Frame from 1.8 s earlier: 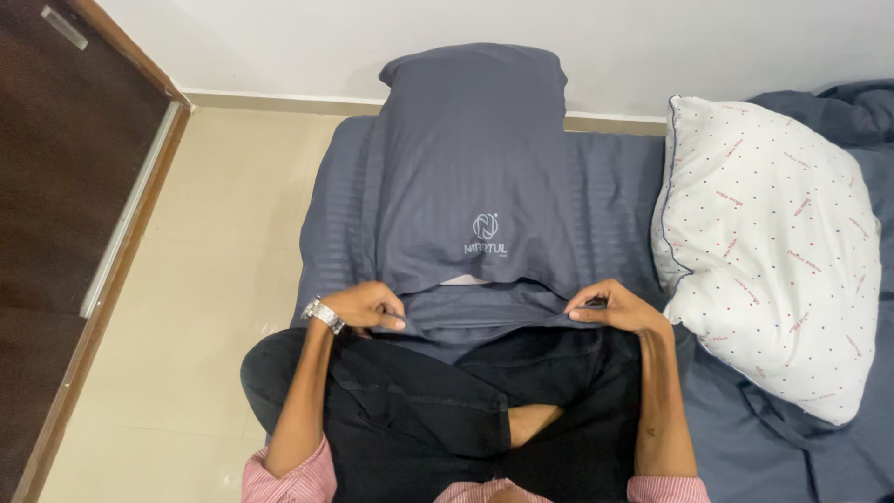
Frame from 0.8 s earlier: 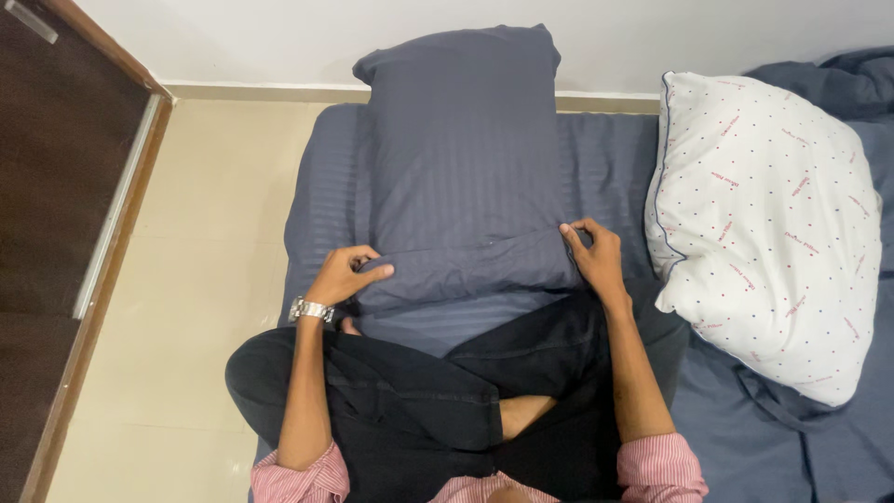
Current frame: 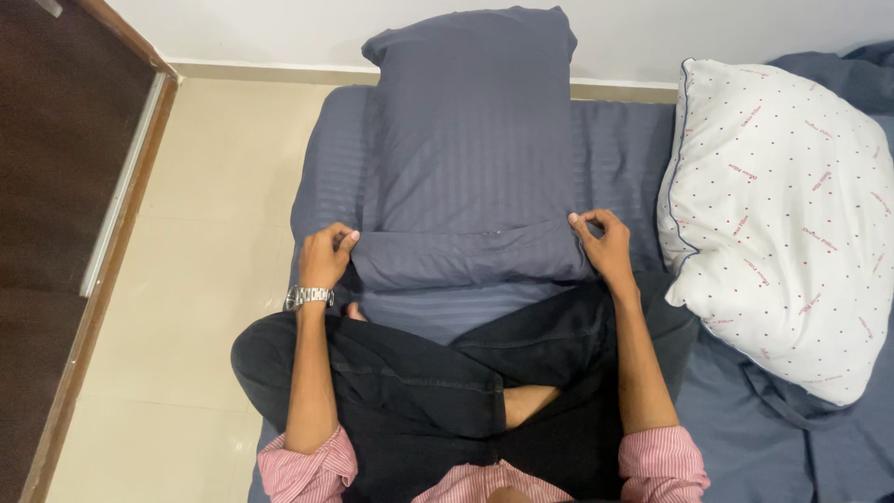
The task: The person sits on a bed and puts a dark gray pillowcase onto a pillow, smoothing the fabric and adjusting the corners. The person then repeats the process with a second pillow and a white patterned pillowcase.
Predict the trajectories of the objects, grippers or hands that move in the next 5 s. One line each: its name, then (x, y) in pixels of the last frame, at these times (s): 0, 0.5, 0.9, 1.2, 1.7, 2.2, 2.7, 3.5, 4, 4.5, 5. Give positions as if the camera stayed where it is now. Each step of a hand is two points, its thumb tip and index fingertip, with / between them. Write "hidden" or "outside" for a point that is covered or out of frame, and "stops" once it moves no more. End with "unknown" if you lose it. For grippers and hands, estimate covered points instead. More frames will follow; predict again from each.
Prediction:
pillow in dark gray pillowcase: (472, 151) (475, 150) (480, 151) (476, 153) (476, 156) (480, 153) (470, 177) (475, 158) (480, 158) (472, 157) (478, 125)
left hand: (357, 234)/(350, 235) (304, 207)/(314, 210) (298, 206)/(295, 203) (382, 227)/(354, 205) (432, 259)/(416, 243) (454, 273)/(445, 267) (436, 319)/(437, 306) (431, 274)/(407, 268) (404, 248)/(389, 248) (388, 240)/(362, 236) (413, 235)/(426, 226)
right hand: (572, 216)/(579, 221) (572, 216)/(580, 225) (599, 202)/(601, 216) (611, 202)/(609, 205) (587, 212)/(595, 212) (523, 270)/(534, 264) (515, 305)/(521, 300) (533, 243)/(545, 240) (540, 232)/(551, 234) (560, 219)/(576, 228) (432, 121)/(472, 113)

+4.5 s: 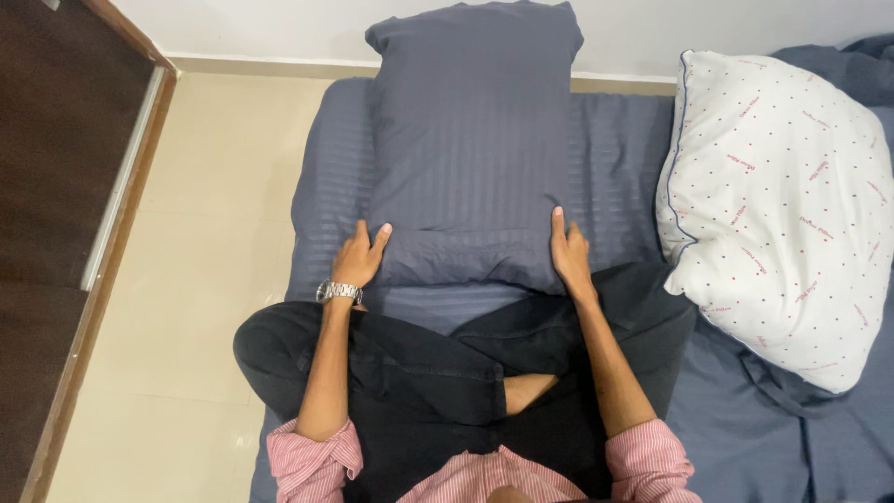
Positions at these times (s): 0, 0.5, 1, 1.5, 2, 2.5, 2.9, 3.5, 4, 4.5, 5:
pillow in dark gray pillowcase: (471, 148) (478, 115) (438, 165) (447, 167) (453, 179) (455, 191) (457, 218) (460, 281) (462, 288) (455, 282) (454, 282)
left hand: (387, 229)/(361, 226) (412, 225)/(425, 217) (373, 194)/(340, 189) (387, 196)/(363, 173) (372, 212)/(354, 197) (371, 217)/(361, 219) (374, 228)/(362, 224) (364, 283)/(357, 282) (432, 139)/(423, 129) (441, 148)/(432, 134) (390, 139)/(362, 129)
right hand: (557, 212)/(573, 221) (432, 107)/(471, 99) (453, 226)/(456, 218) (517, 207)/(530, 195) (529, 218)/(547, 225) (537, 236)/(576, 249) (561, 269)/(560, 249) (527, 194)/(554, 176) (457, 111)/(470, 88) (461, 141)/(469, 122) (507, 129)/(527, 133)

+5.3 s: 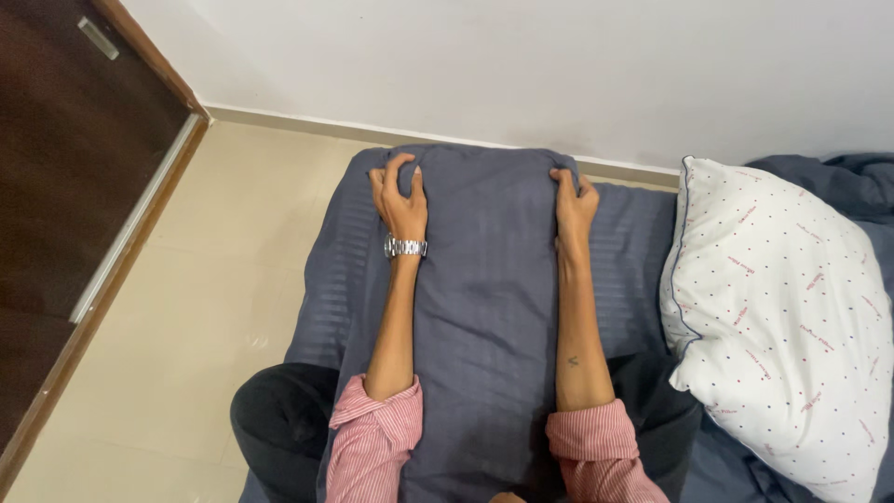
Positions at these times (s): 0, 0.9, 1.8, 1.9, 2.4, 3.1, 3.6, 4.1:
pillow in dark gray pillowcase: (478, 324) (480, 325) (480, 338) (477, 335) (474, 335) (481, 335) (478, 343) (485, 333)
left hand: (418, 171)/(408, 158) (446, 189)/(425, 173) (462, 202)/(447, 183) (439, 197)/(422, 180) (418, 231)/(412, 203) (424, 258)/(418, 229) (462, 295)/(471, 267) (426, 294)/(393, 269)
right hand: (554, 172)/(555, 174) (519, 193)/(540, 168) (507, 208)/(519, 183) (525, 206)/(536, 183) (535, 229)/(555, 200) (550, 254)/(565, 228) (485, 297)/(510, 249) (587, 284)/(580, 279)

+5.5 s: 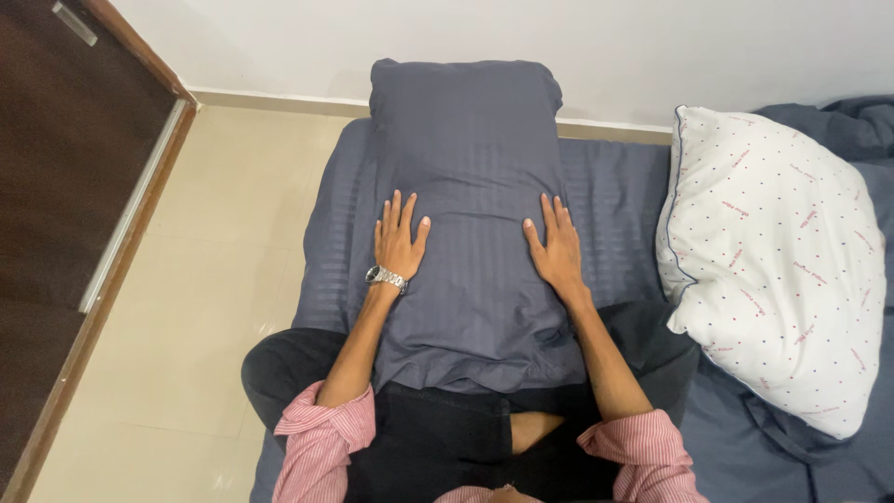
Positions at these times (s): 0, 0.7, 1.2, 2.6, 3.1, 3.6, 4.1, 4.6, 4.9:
pillow in dark gray pillowcase: (472, 224) (464, 215) (468, 226) (477, 235) (466, 221) (478, 227) (472, 222) (463, 169) (471, 217)
left hand: (427, 221)/(413, 194) (451, 233)/(440, 198) (411, 262)/(383, 223) (434, 276)/(399, 222) (428, 261)/(392, 210) (435, 264)/(388, 216) (429, 252)/(391, 211) (338, 195)/(352, 185) (413, 211)/(390, 180)
right hand: (526, 224)/(547, 197) (473, 225)/(496, 190) (520, 239)/(570, 214) (645, 378)/(662, 376) unknown

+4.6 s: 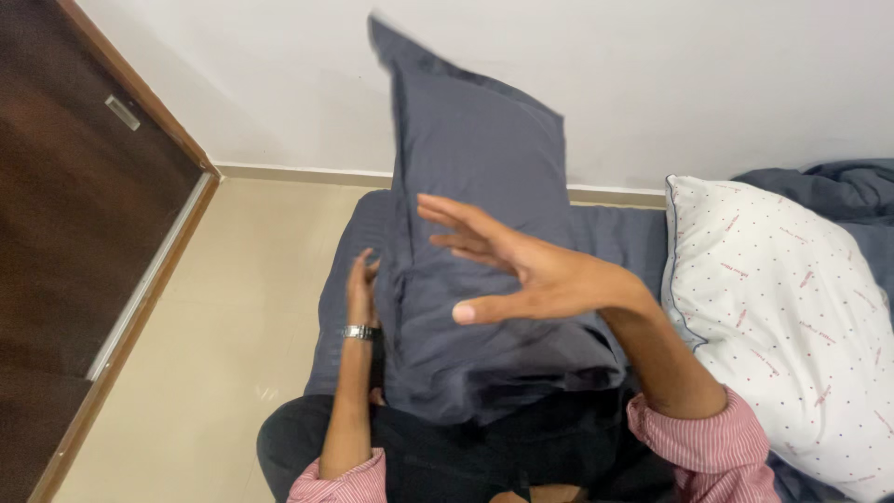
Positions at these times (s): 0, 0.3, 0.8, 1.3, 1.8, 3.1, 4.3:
pillow in dark gray pillowcase: (482, 238) (488, 280) (488, 283) (490, 283) (483, 272) (465, 255) (465, 252)
left hand: (359, 258)/(371, 247) (432, 274)/(409, 244) (459, 307)/(458, 270) (473, 318)/(472, 281) (478, 323)/(475, 286) (386, 259)/(388, 241) (451, 399)/(465, 386)
right hand: (467, 297)/(444, 196) (528, 271)/(558, 240) (527, 299)/(539, 268) (488, 310)/(505, 271) (554, 306)/(572, 301) (518, 276)/(541, 253) (534, 385)/(517, 363)

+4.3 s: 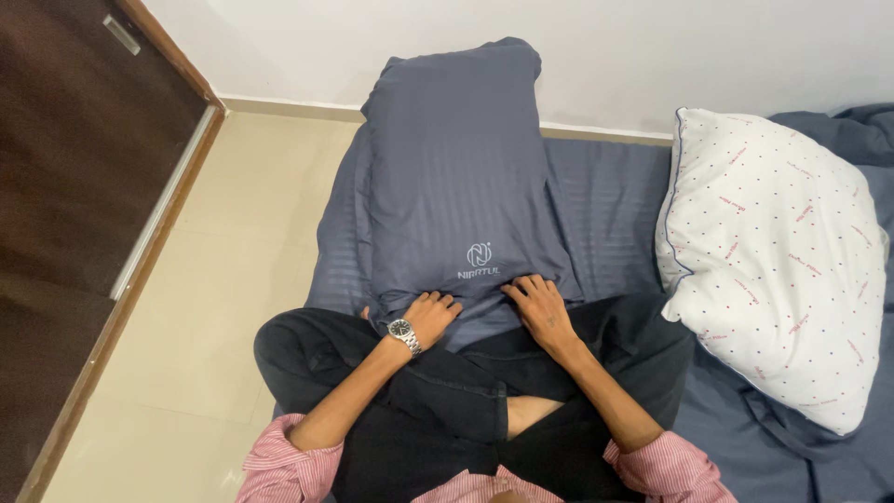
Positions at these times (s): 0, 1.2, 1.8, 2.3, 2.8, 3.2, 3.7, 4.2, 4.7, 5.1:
pillow in dark gray pillowcase: (458, 179) (463, 176) (461, 172) (461, 164) (461, 161) (457, 160) (456, 167) (462, 159) (457, 126) (497, 280)
left hand: (441, 321)/(455, 309) (369, 307)/(368, 289) (366, 251)/(360, 253) (369, 248)/(365, 256) (373, 234)/(368, 244) (369, 233)/(368, 242) (355, 228)/(364, 232) (381, 234)/(376, 235) (332, 136)/(325, 144) (395, 348)/(404, 332)
right hand: (519, 306)/(504, 285) (560, 289)/(567, 268) (567, 272)/(587, 248) (603, 277)/(621, 265) (561, 261)/(580, 222) (549, 264)/(555, 249) (551, 222)/(556, 222) (540, 220)/(564, 213) (557, 115)/(566, 98) (568, 343)/(573, 317)

